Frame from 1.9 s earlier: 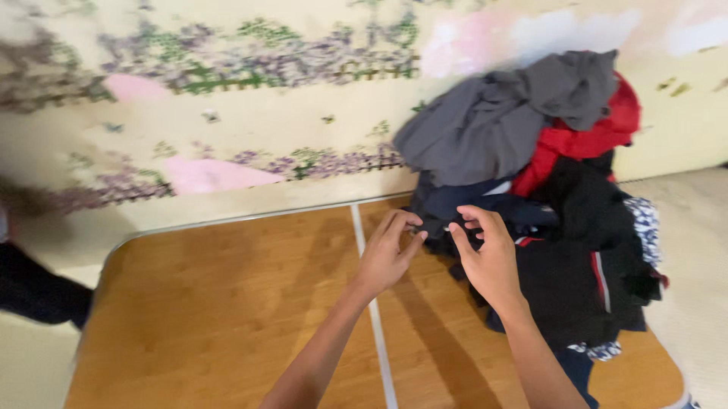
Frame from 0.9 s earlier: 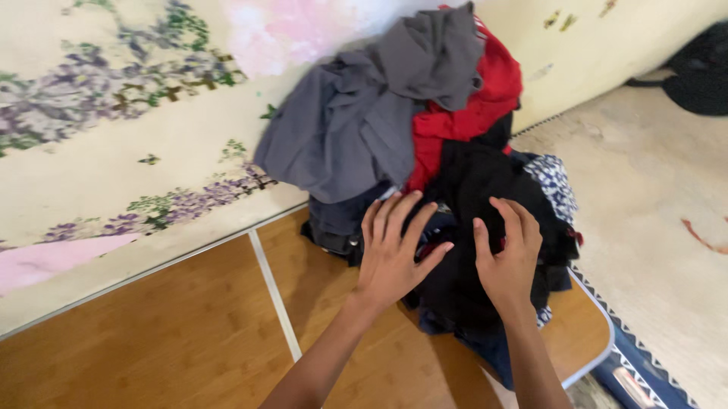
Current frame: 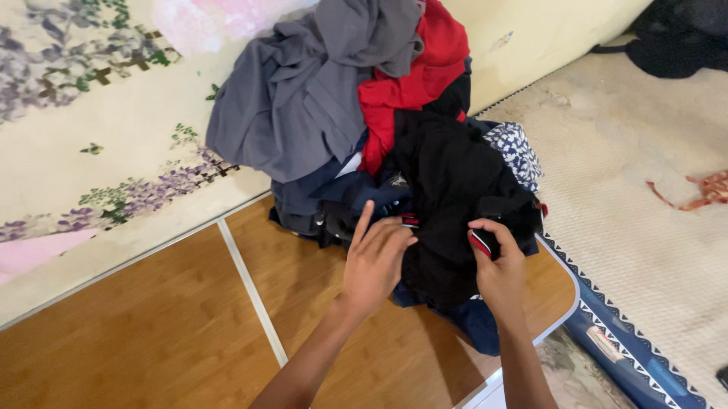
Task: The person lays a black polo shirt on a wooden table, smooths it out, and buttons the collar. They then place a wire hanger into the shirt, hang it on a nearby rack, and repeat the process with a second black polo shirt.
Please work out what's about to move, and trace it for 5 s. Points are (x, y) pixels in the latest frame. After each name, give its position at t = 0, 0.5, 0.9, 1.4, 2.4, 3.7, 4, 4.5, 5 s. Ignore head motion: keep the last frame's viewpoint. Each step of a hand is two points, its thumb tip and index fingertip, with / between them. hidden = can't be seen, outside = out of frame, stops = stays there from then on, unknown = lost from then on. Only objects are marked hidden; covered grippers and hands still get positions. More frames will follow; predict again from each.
black polo shirt with red and white trim: (450, 216) (408, 233) (343, 252) (208, 323) (184, 365) (221, 351) (186, 345) (146, 357) outside
left hand: (411, 239)/(408, 236) (296, 241)/(297, 236) (136, 295)/(142, 292) outside (178, 397)/(153, 363) (200, 362)/(202, 344) (61, 403)/(40, 378) outside outside
right hand: (472, 239)/(472, 226) (408, 273)/(445, 211) (385, 265)/(387, 242) (275, 302)/(245, 269) (202, 349)/(194, 344) (214, 289)/(200, 271) (245, 261)/(245, 252) (256, 281)/(239, 247) (252, 316)/(235, 283)

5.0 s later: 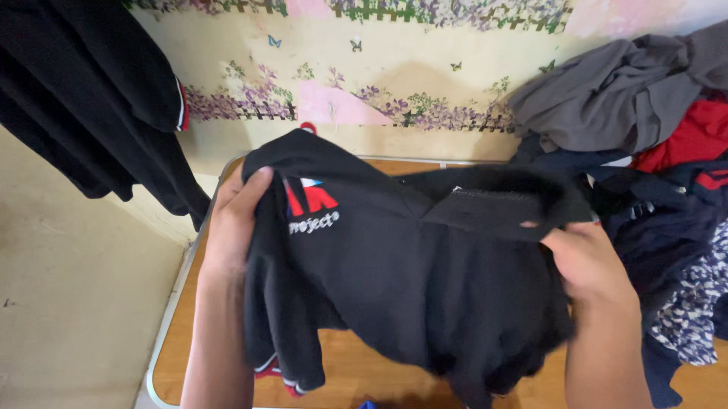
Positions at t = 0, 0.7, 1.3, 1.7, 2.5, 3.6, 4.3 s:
black polo shirt with red and white trim: (407, 270) (395, 283) (391, 273) (389, 267) (396, 263) (393, 256) (384, 258)
left hand: (266, 172)/(284, 158) (312, 212)/(311, 204) (319, 205)/(317, 199) (349, 194)/(341, 192) (337, 192)/(337, 188) (332, 227)/(311, 215) (263, 245)/(255, 238)
right hand: (524, 227)/(511, 202) (472, 223)/(460, 205) (439, 208)/(434, 202) (435, 203)/(435, 199) (453, 190)/(455, 184) (404, 203)/(411, 181) (361, 243)/(350, 221)

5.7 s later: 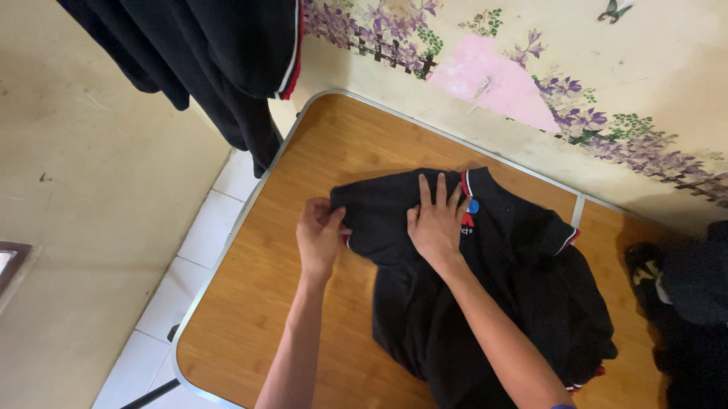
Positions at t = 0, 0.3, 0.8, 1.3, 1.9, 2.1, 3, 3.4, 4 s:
left hand: (341, 207)/(333, 203) (353, 206)/(346, 214) (337, 206)/(311, 199) (340, 216)/(314, 194) (421, 314)/(399, 313) (425, 325)/(408, 327) (420, 359)/(398, 347) (418, 311)/(413, 321) (381, 343)/(359, 320)
right hand: (414, 209)/(425, 176) (413, 210)/(425, 177) (411, 207)/(422, 178) (410, 209)/(420, 179) (466, 318)/(484, 286) (464, 316)/(482, 285) (475, 327)/(488, 298) (485, 323)/(485, 296) (495, 304)/(499, 279)

